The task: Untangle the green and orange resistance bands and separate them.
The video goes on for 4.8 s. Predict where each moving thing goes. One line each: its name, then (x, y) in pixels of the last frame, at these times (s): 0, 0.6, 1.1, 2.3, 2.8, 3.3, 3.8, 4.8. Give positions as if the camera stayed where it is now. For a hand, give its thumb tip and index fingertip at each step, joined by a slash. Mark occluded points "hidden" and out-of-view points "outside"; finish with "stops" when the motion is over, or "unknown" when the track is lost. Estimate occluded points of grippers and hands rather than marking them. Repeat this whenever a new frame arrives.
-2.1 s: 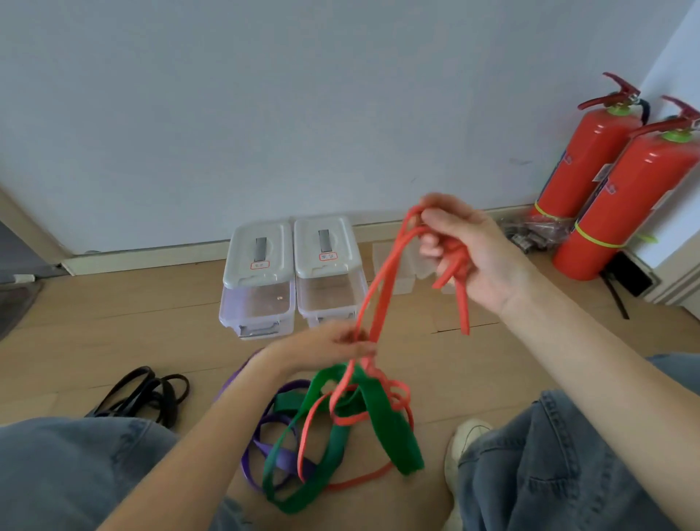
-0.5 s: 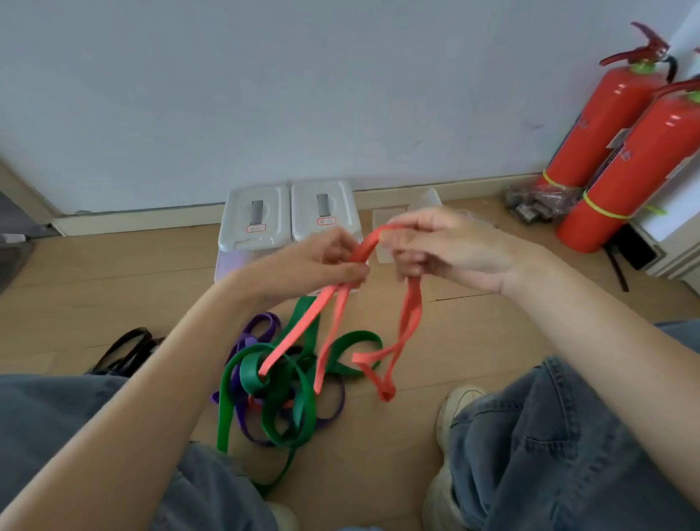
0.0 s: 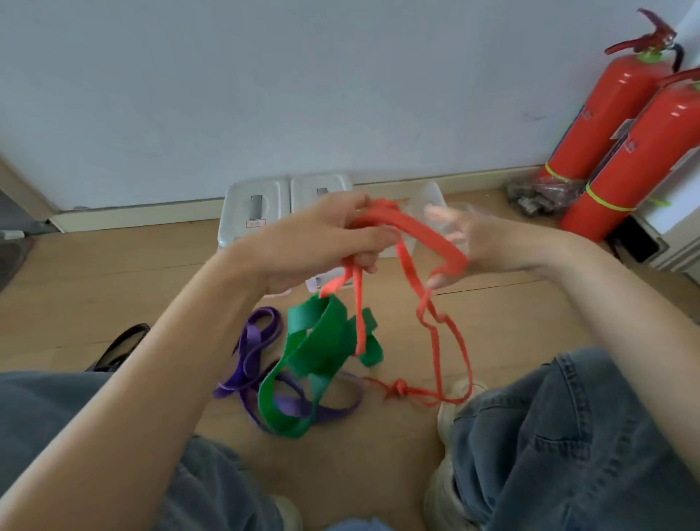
orange resistance band: (405, 252) (423, 269) (423, 243) (466, 289) (476, 307) (425, 359) stops
green resistance band: (315, 350) (361, 370) (350, 344) (362, 293) (369, 266) (368, 266) (363, 272) (382, 289)
left hand: (397, 231)/(398, 224) (399, 334)/(401, 308) (348, 246)/(355, 250) (370, 244)/(378, 247) (331, 214)/(347, 213) (353, 211)/(369, 212) (342, 205)/(361, 213) (339, 279)/(332, 261)
right hand: (416, 289)/(410, 219) (445, 172)/(462, 200) (445, 197)/(463, 221) (407, 240)/(422, 260) (450, 223)/(457, 247) (378, 246)/(372, 240) (393, 251)/(409, 222) (406, 247)/(406, 240)

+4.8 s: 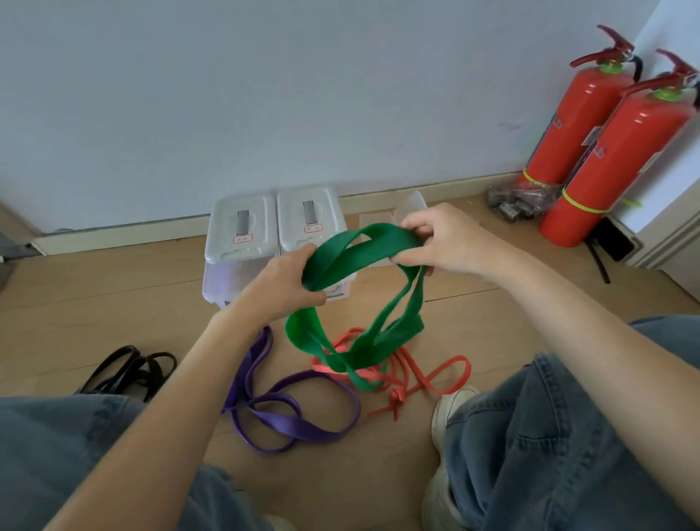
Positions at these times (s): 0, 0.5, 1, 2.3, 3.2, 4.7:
green resistance band: (366, 301) (380, 307) (378, 275) (367, 265) (365, 245) (422, 262)
left hand: (326, 292)/(318, 275) (324, 239)/(327, 246) (377, 328)/(378, 310) (340, 229)/(349, 244) (352, 226)/(355, 214) (354, 319)/(352, 311)
right hand: (389, 259)/(389, 252) (423, 217)/(425, 207) (423, 179)/(416, 166) (426, 301)/(436, 254) (417, 286)/(415, 233) (410, 238)/(405, 212)

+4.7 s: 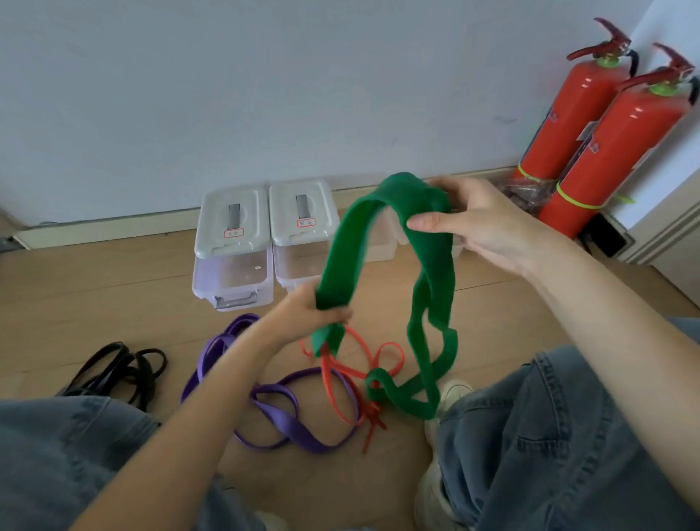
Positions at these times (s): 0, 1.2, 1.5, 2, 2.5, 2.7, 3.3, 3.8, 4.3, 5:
orange resistance band: (355, 378) (355, 378) (355, 378) (363, 340) (380, 300) (401, 304) (370, 318) (394, 300) (427, 239) (355, 275)
green resistance band: (416, 257) (399, 304) (414, 288) (413, 308) (425, 312) (421, 316) (401, 324) (379, 325) (396, 338) (379, 351)
left hand: (346, 316)/(344, 307) (375, 316)/(377, 276) (353, 303)/(348, 290) (385, 311)/(385, 296) (334, 249)/(347, 243) (372, 309)/(370, 259) (362, 243)/(363, 269) (334, 237)/(324, 268) (349, 280)/(319, 255) (362, 232)/(374, 247)
right hand: (404, 233)/(399, 206) (383, 282)/(379, 261) (402, 258)/(409, 237) (385, 268)/(384, 257) (394, 268)/(389, 246) (390, 276)/(380, 252) (382, 255)/(400, 239) (388, 259)/(391, 273) (431, 179)/(440, 210) (402, 269)/(391, 237)

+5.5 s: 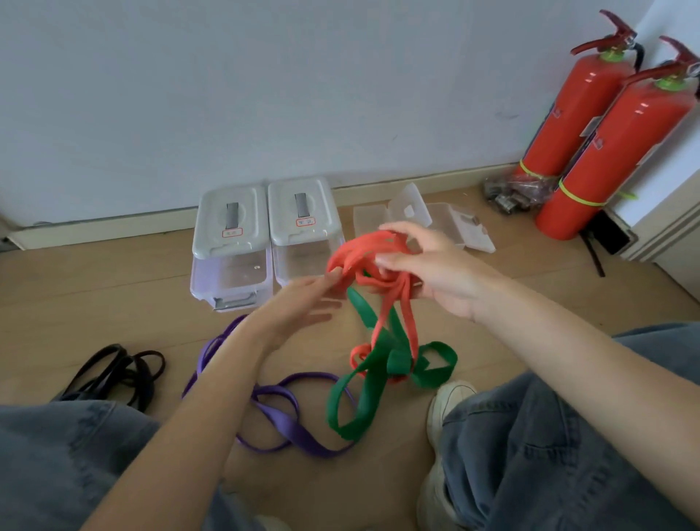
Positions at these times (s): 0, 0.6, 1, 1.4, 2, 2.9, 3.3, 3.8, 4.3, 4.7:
orange resistance band: (381, 268) (391, 275) (419, 253) (390, 240) (385, 290) (361, 312) (323, 341) (286, 372) (314, 349) (332, 361)
green resistance band: (385, 361) (361, 352) (375, 385) (375, 385) (375, 385) (375, 385) (375, 385) (360, 357) (391, 322) (392, 290)
left hand: (344, 275)/(354, 284) (333, 257)/(344, 260) (330, 285)/(340, 296) (367, 314)/(372, 310) (375, 245)/(384, 262) (380, 314)/(366, 291) (310, 343)/(312, 332) (279, 382)/(277, 384) (308, 354)/(313, 337) (319, 390)/(329, 371)
right hand: (372, 259)/(370, 229) (397, 255)/(389, 257) (431, 220)/(425, 224) (404, 215)/(389, 212) (366, 317)/(357, 282) (344, 291)/(343, 285) (381, 358)/(359, 333) (346, 348)/(340, 348) (370, 303)/(352, 301) (399, 252)/(394, 242)

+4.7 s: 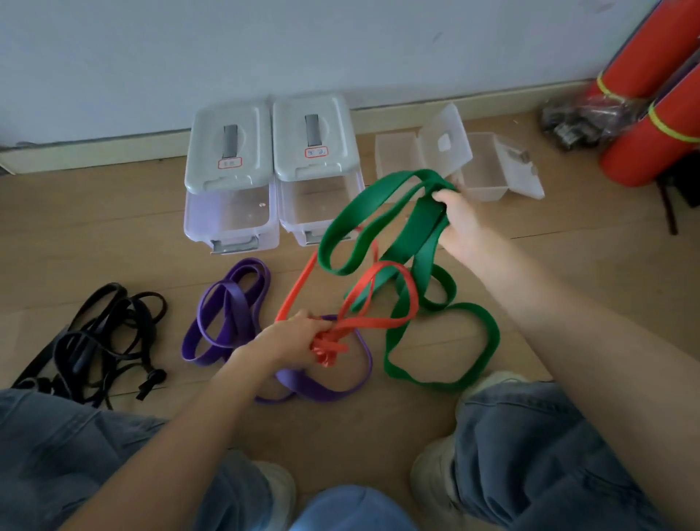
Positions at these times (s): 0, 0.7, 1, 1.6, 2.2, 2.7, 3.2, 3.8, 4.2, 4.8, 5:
orange resistance band: (339, 323) (380, 276) (456, 215) (535, 264) (516, 303) (507, 304) (537, 305) (559, 315) stops
green resistance band: (416, 246) (427, 319) (415, 304) (415, 304) (415, 304) (415, 304) (415, 304) (412, 319) (426, 289) (416, 298) (416, 298)
left hand: (323, 354)/(336, 333) (387, 263)/(393, 257) (463, 188)/(469, 183) (614, 270)/(590, 262) (520, 283)/(520, 269) (524, 313)/(518, 300) (512, 292)/(514, 283) (400, 317)/(394, 313) (376, 301)/(378, 311) (351, 309)/(348, 299) (273, 325)/(261, 298)
right hand: (429, 198)/(425, 185) (429, 340)/(459, 309) (511, 214)/(458, 220) (587, 240)/(575, 233) (543, 333)/(547, 323) (534, 302)/(533, 290) (577, 284)/(581, 289) (428, 303)/(438, 283) (452, 289)/(455, 296) (406, 278)/(401, 275) (332, 335)/(338, 309)

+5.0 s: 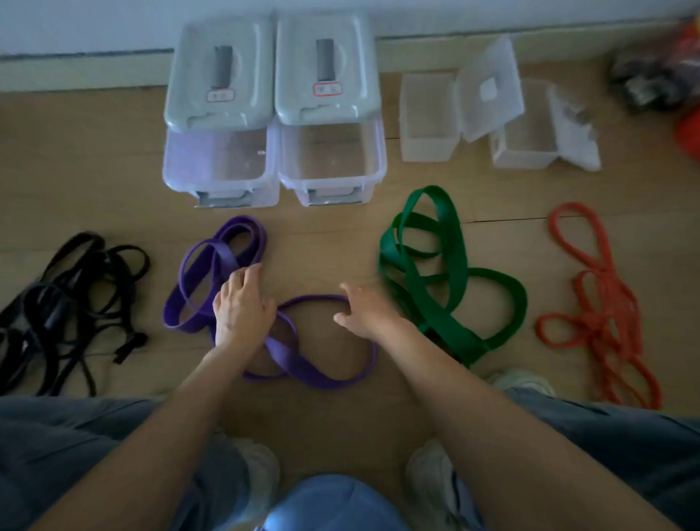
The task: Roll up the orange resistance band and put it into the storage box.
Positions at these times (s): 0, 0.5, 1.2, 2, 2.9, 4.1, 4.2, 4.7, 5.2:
orange resistance band: (602, 312) (602, 312) (602, 312) (602, 312) (602, 312) (477, 246) (446, 230) (334, 192) (324, 187)
purple resistance band: (262, 312) (237, 292) (261, 306) (265, 310) (272, 318) stops
left hand: (267, 297)/(255, 264) (230, 335)/(223, 305) (200, 286)/(165, 266) (226, 321)/(218, 319) (497, 289)/(492, 270) (605, 128)/(611, 155) (492, 60)/(504, 89) outside outside
right hand: (335, 313)/(344, 283) (307, 257)/(296, 255) (311, 304)/(332, 266) (298, 316)/(298, 284) (559, 321)/(558, 315) (505, 321)/(503, 294) (472, 266)/(479, 280) (243, 93)/(270, 58) (237, 11)/outside

